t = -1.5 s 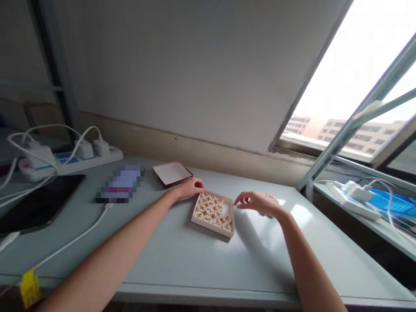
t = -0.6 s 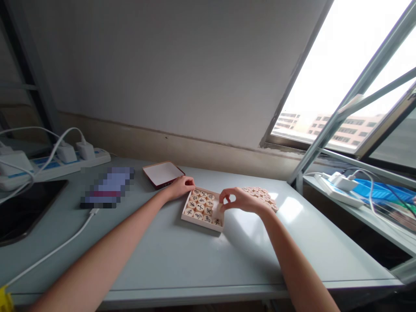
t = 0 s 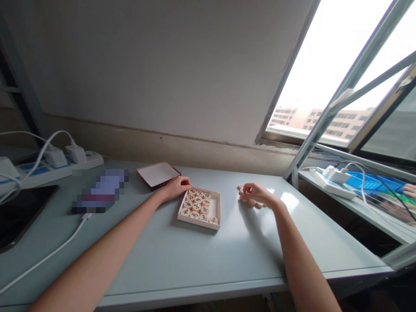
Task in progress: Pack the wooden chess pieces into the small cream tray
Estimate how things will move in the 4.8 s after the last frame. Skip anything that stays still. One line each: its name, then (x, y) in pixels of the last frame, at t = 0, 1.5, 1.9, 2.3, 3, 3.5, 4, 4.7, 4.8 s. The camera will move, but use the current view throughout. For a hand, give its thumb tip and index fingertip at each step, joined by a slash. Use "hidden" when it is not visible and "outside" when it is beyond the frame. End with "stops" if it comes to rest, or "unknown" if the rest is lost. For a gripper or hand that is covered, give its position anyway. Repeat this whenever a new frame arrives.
round wooden chess piece: (213, 220) (213, 220) (239, 202) (246, 202) hidden hidden hidden hidden hidden
round wooden chess piece: (206, 197) (206, 197) (206, 197) (206, 197) (207, 197) (228, 187) hidden hidden hidden
right hand: (242, 196)/(248, 196) (214, 224)/(212, 220) (240, 201)/(239, 198) (246, 203)/(245, 199) (212, 199)/(206, 195) (229, 189)/(229, 186) (209, 209)/(201, 203) (221, 199)/(214, 195) (209, 207)/(203, 202)

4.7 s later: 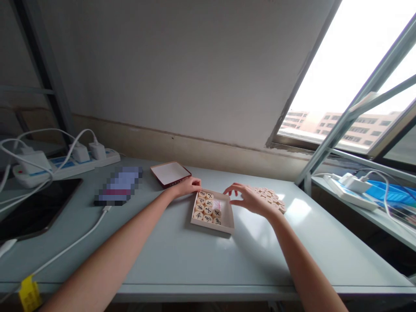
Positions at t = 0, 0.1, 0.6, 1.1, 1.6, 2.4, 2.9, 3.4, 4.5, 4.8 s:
round wooden chess piece: (216, 221) (216, 221) (216, 221) (216, 221) (216, 221) (253, 209) hidden hidden hidden hidden
round wooden chess piece: (208, 205) (208, 205) (208, 205) (208, 205) (208, 205) (208, 205) (208, 205) (208, 205) (220, 194) (241, 189)
right hand: (231, 200)/(225, 196) (220, 207)/(214, 202) (220, 217)/(215, 210) unknown

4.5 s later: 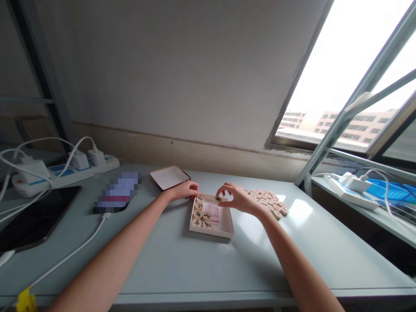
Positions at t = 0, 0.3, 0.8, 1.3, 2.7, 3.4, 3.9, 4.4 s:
small cream tray: (211, 217) (211, 215) (211, 216) (212, 217) (211, 216) (209, 217) (208, 218) (211, 228)
round wooden chess piece: (220, 198) (240, 192) (239, 193) hidden hidden hidden hidden hidden
round wooden chess piece: (207, 217) (207, 217) (207, 217) (207, 217) (248, 199) hidden hidden hidden
round wooden chess piece: (206, 224) (206, 224) (206, 224) (206, 224) (206, 224) (242, 206) hidden hidden
right hand: (219, 203)/(218, 198) (243, 198)/(240, 191) (241, 200)/(243, 199) (231, 199)/(230, 200) (245, 202)/(247, 202) (244, 211)/(240, 204) unknown

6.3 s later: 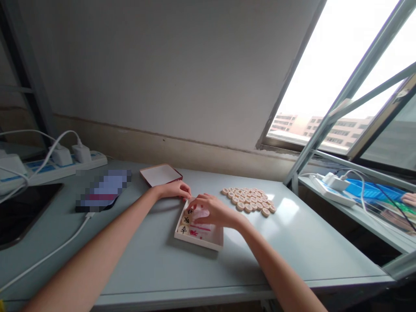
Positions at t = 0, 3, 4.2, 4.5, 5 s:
small cream tray: (200, 225) (207, 214) (205, 217) stops
round wooden chess piece: (183, 230) (183, 230) (183, 230) (189, 223) (234, 208)
right hand: (196, 217)/(191, 208) (211, 192)/(206, 182) (197, 221)/(188, 216) (198, 229)/(183, 223) (236, 212)/(230, 205)

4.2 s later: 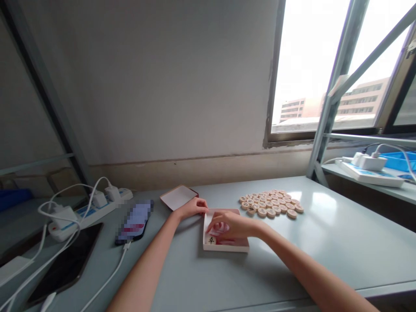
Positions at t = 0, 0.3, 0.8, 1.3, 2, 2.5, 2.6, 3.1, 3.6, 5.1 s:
small cream tray: (226, 231) (225, 232) (225, 231) (225, 232) (221, 229) (219, 224) (222, 223) stops
folded red-printed chessboard sheet: (224, 235) (224, 235) (224, 235) (224, 235) (216, 230) (218, 225) (219, 220) (253, 258) (223, 236) (217, 229)
round wooden chess piece: (211, 240) (211, 241) (253, 217) (258, 216) hidden hidden hidden hidden hidden hidden
left hand: (209, 212)/(206, 213) (209, 212)/(206, 214) (210, 212)/(206, 214) (210, 212)/(207, 213) (207, 207)/(207, 209) (207, 204)/(207, 204) (205, 203)/(206, 204) (199, 194)/(202, 196) (205, 194)/(207, 196) (210, 211)/(215, 202)
right hand: (219, 237)/(210, 233) (222, 245)/(206, 241) (256, 221)/(249, 214) (254, 213)/(250, 208) (222, 230)/(219, 225) (228, 224)/(223, 220) (231, 214)/(231, 215) (260, 240)/(253, 223) (234, 222)/(233, 219) (261, 219)/(255, 217)

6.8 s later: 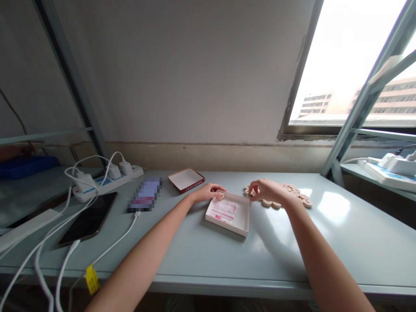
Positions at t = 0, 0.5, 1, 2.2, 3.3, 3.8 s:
small cream tray: (228, 213) (227, 214) (226, 213) (226, 212) (224, 205) (227, 204)
round wooden chess piece: (252, 192) (226, 196) (221, 196) stops
round wooden chess piece: hidden hidden (249, 191) (226, 197) stops
round wooden chess piece: hidden hidden hidden (250, 188) (235, 194) (235, 192)
left hand: (223, 196)/(227, 193) (223, 193)/(227, 194) (228, 200)/(226, 195) (223, 193)/(226, 193) (214, 189)/(216, 188) (215, 189)/(217, 188)
right hand: (252, 199)/(250, 196) (229, 199)/(227, 197) (248, 195)/(248, 192) (249, 189)/(246, 186) (234, 194)/(233, 193) (234, 191)/(235, 193)

